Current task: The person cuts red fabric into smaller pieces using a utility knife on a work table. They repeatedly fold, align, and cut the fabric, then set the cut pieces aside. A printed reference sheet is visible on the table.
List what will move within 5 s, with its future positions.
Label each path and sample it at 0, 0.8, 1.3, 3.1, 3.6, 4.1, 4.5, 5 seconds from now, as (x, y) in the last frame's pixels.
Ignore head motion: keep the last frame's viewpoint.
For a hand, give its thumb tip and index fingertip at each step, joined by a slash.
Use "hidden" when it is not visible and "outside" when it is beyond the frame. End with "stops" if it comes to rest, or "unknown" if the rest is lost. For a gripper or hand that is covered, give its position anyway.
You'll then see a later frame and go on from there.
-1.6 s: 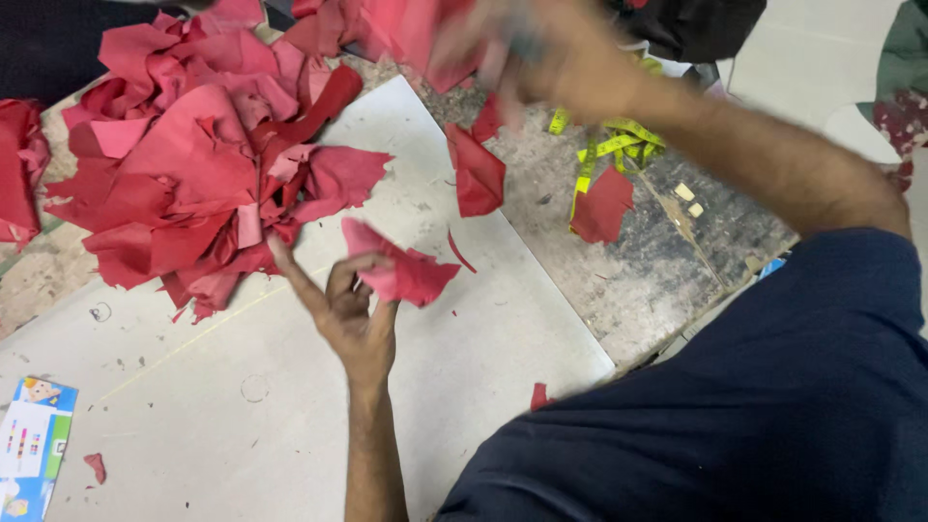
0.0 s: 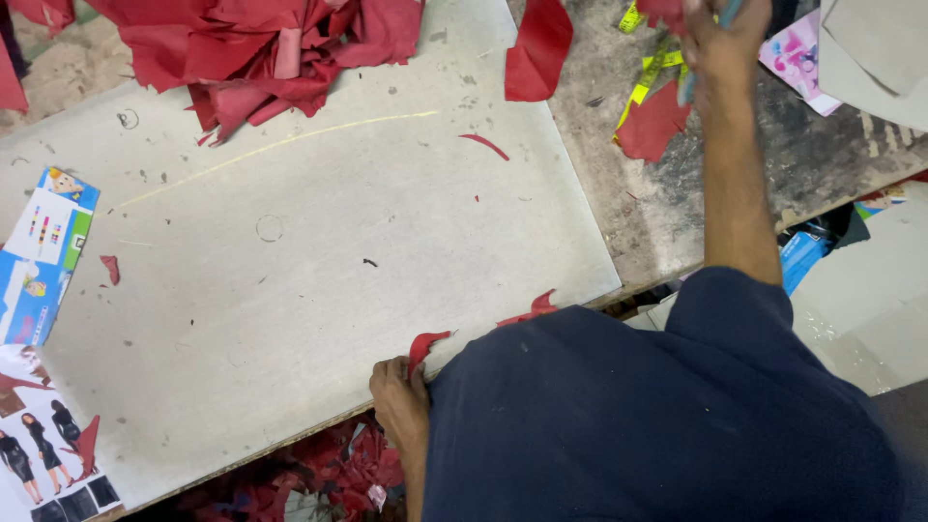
teal utility knife: hidden (519, 223) (358, 146) (295, 170) (206, 228) (446, 331) (462, 294) (474, 269)
small rounded red fabric scrap: (652, 125) (435, 406) hidden hidden hidden hidden hidden hidden
long ragged red fabric piece: hidden hidden hidden hidden outside outside outside (215, 336)
flat jagged red fabric scrap: hidden hidden hidden hidden hidden (195, 408) (293, 426) hidden
left hand: (417, 366)/(406, 362) (401, 440)/(395, 427) (353, 409)/(316, 398) outside (163, 437)/(119, 417) (335, 383)/(352, 359) (112, 247)/(149, 270) (65, 351)/(84, 368)

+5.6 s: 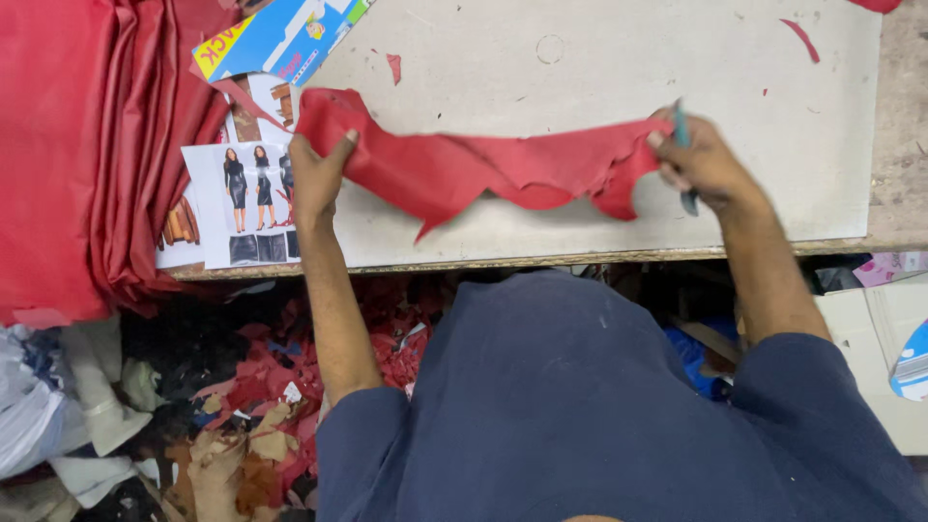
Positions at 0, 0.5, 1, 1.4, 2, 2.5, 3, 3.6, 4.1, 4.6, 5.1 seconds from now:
teal utility knife: (683, 152) (889, 65) (789, 143) (835, 178) (719, 132) (681, 130) (841, 137) (793, 227) (698, 180) (689, 183) (842, 199)
long ragged red fabric piece: (478, 167) (574, 122) (588, 151) (514, 180) stops
left hand: (351, 130)/(322, 123) (474, 113)/(402, 78) (589, 174)/(567, 127) (748, 176)/(743, 116) (622, 189)/(606, 111) (626, 179)/(616, 115) (650, 164)/(648, 104) (760, 121)/(757, 63) (615, 204)/(618, 169) (640, 203)/(642, 160) (623, 173)/(617, 143)
right hand: (652, 137)/(654, 136) (840, 67)/(863, 43) (761, 145)/(796, 102) (790, 173)/(793, 126) (680, 138)/(678, 133) (641, 149)/(635, 139) (823, 127)/(819, 120) (791, 218)/(794, 216) (661, 190)/(658, 189) (662, 198)/(653, 187) (797, 192)/(791, 183)

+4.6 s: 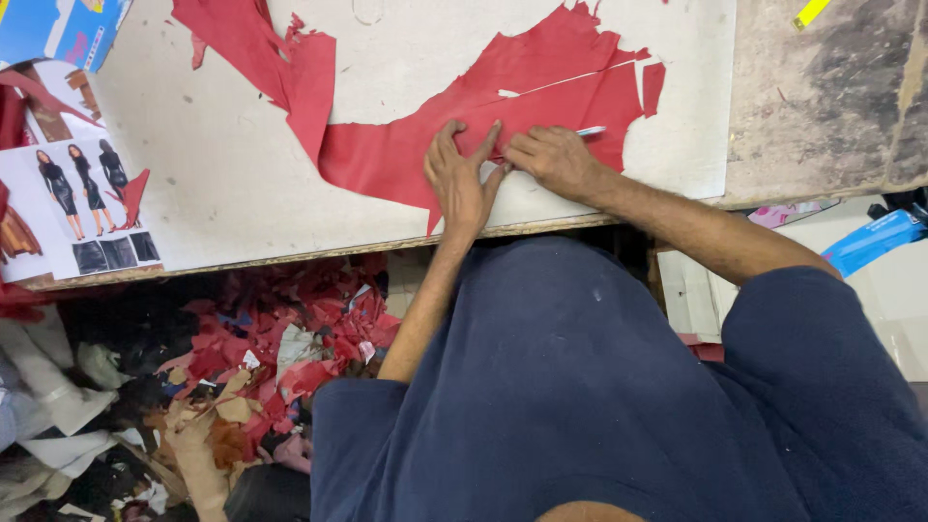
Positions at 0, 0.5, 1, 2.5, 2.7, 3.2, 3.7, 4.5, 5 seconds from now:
teal utility knife: (558, 142) (708, 153) (488, 123) (377, 121) (333, 111) (490, 154) (491, 167) (462, 202) (493, 137)
left hand: (506, 169)/(498, 123) (483, 139)/(472, 105) (463, 98)/(458, 92) (341, 143)/(304, 99) (309, 128)/(279, 90) (303, 133)/(276, 95) (417, 169)/(361, 120) (301, 133)/(284, 98) (452, 188)/(387, 138)
right hand: (534, 160)/(522, 150) (666, 146)/(661, 136) (487, 126)/(490, 116) (392, 129)/(398, 121) (348, 116)/(352, 112) (501, 163)/(503, 158) (479, 181)/(461, 176) (471, 211)/(438, 192) (491, 181)/(472, 180)

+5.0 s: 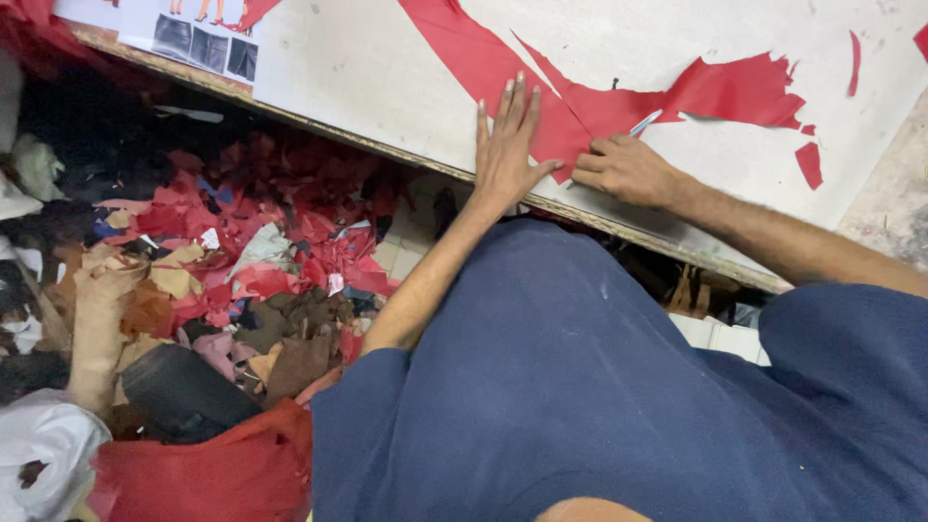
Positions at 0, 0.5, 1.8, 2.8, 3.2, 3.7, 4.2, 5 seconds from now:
teal utility knife: (624, 139) (614, 31) hidden (592, 170) (706, 109) outside (538, 83) (731, 29)
long ragged red fabric piece: (478, 65) (478, 65) (660, 75) (556, 116) (333, 240) hidden hidden hidden
pointed red fabric offcut: (710, 91) (710, 91) (710, 91) (710, 91) (721, 85) (321, 201) hidden hidden
red fabric strip: hidden hidden (926, 55) outside stops
left hand: (562, 166)/(535, 88) (471, 63)/(445, 4) (635, 59)/(640, 37) (469, 107)/(469, 105) (290, 234)/(271, 218) (305, 222)/(308, 205) (373, 72)/(362, 41) outside
right hand: (598, 178)/(580, 169) (582, 44)/(575, 45) outside (602, 171)/(590, 161) (679, 125)/(714, 79) outside (546, 89)/(520, 60) (731, 4)/outside

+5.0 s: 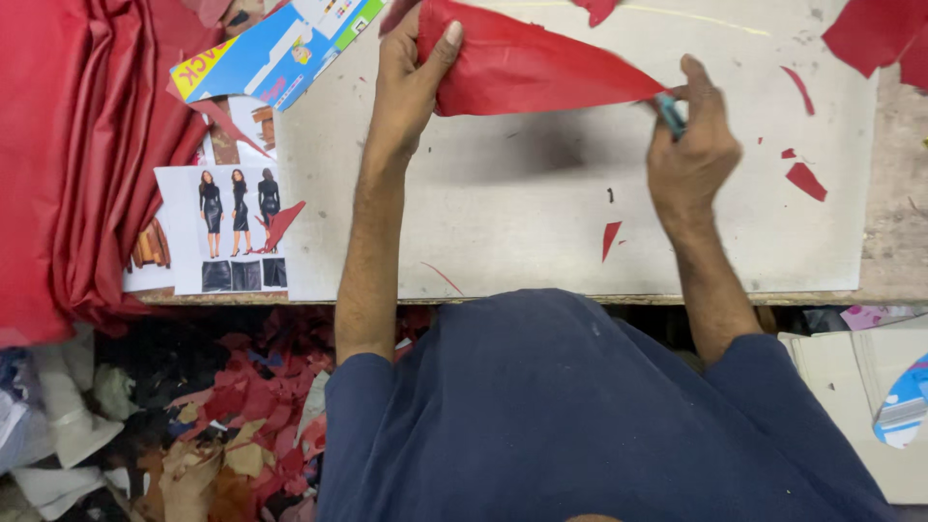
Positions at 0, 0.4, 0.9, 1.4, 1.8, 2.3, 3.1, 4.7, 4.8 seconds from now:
teal utility knife: (671, 116) (637, 233) (687, 189) (616, 181) (622, 242) (550, 163) (771, 170) (904, 29) (780, 35)
wide jagged red fabric piece: (529, 65) (521, 149) (501, 164) (501, 164) (501, 164) (501, 164) (501, 164) (597, 103) (613, 127)
red fabric rectangle: hidden hidden hidden hidden hidden hidden (522, 185) (880, 35) outside
left hand: (457, 33)/(468, 30) (452, 157)/(437, 156) (605, 233)/(569, 160) (580, 151)/(590, 107) (590, 145)/(597, 100) (440, 153)/(441, 111) (431, 161)/(444, 114) (586, 153)/(584, 145) (624, 145)/(626, 143)
right hand: (662, 98)/(691, 63) (603, 220)/(595, 199) (691, 202)/(682, 179) (613, 178)/(619, 158) (614, 252)/(619, 223) (521, 168)/(509, 161) (735, 158)/(721, 150) (879, 24)/(905, 7) (761, 48)/(771, 26)

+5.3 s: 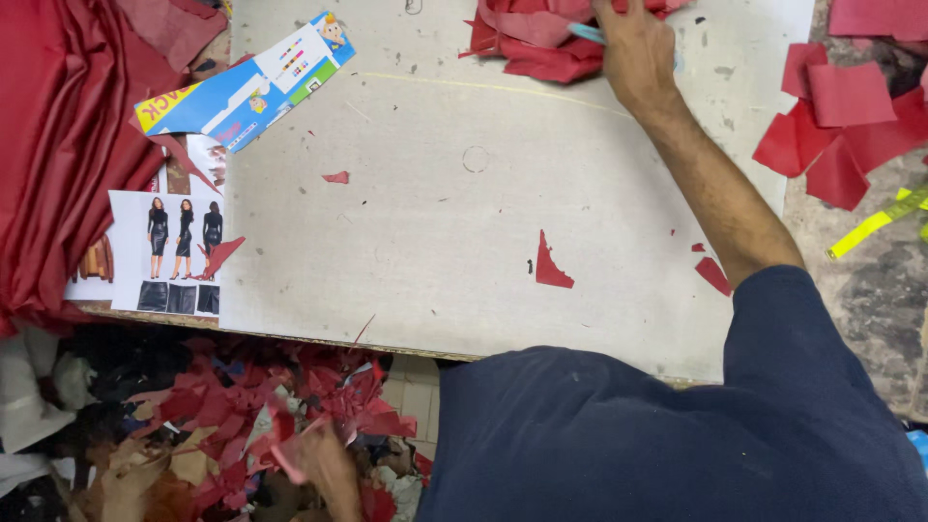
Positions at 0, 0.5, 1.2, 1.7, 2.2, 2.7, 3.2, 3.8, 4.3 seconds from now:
teal utility knife: (589, 33) (594, 292) (652, 330) (707, 331) (500, 354) (582, 337) (593, 314) (580, 255) (410, 229)
large branching red fabric piece: (580, 36) (587, 185) (670, 263) (613, 258) (336, 383) (238, 317) (413, 214) stops
left hand: (342, 422)/(322, 410) (412, 293)/(413, 280) (616, 212)/(609, 176) (510, 176)/(508, 178) (220, 414)/(216, 409) (143, 278)/(128, 275) (395, 162)/(364, 129) (422, 224)/(410, 177) (348, 191)/(362, 156)
right hand: (621, 30)/outside (605, 288)/(582, 278) (643, 329)/(666, 308) (698, 342)/(679, 319) (500, 357)/(489, 354) (547, 344)/(544, 344) (574, 319)/(586, 328) (590, 267)/(583, 252) (391, 221)/(382, 213)

